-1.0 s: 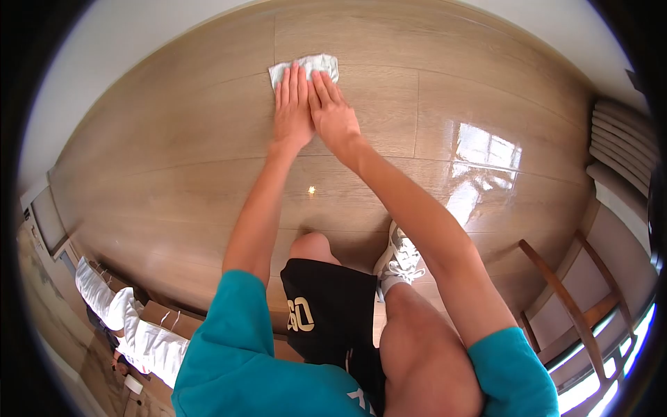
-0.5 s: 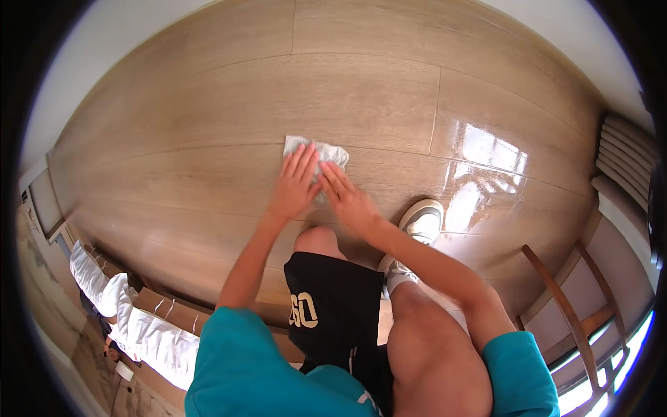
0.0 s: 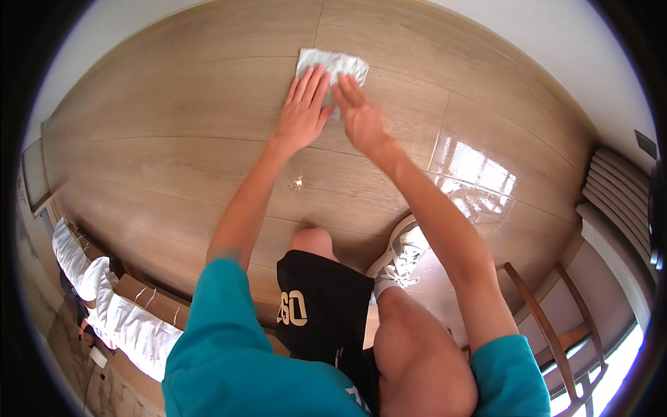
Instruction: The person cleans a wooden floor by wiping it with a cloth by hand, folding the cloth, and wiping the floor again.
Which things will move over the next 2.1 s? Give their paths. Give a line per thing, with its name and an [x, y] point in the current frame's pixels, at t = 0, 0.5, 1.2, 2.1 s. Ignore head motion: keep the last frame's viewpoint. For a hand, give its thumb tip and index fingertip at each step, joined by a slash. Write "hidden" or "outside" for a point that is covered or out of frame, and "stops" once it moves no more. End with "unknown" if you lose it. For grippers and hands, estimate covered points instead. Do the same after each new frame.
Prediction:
white cleaning cloth: [331, 75] [295, 162] [336, 162] [383, 197]
left hand: [334, 95]/[333, 63] [303, 188]/[293, 160] [338, 191]/[336, 162] [377, 199]/[380, 184]
right hand: [350, 103]/[342, 75] [318, 195]/[304, 173] [344, 177]/[343, 169] [404, 196]/[398, 186]

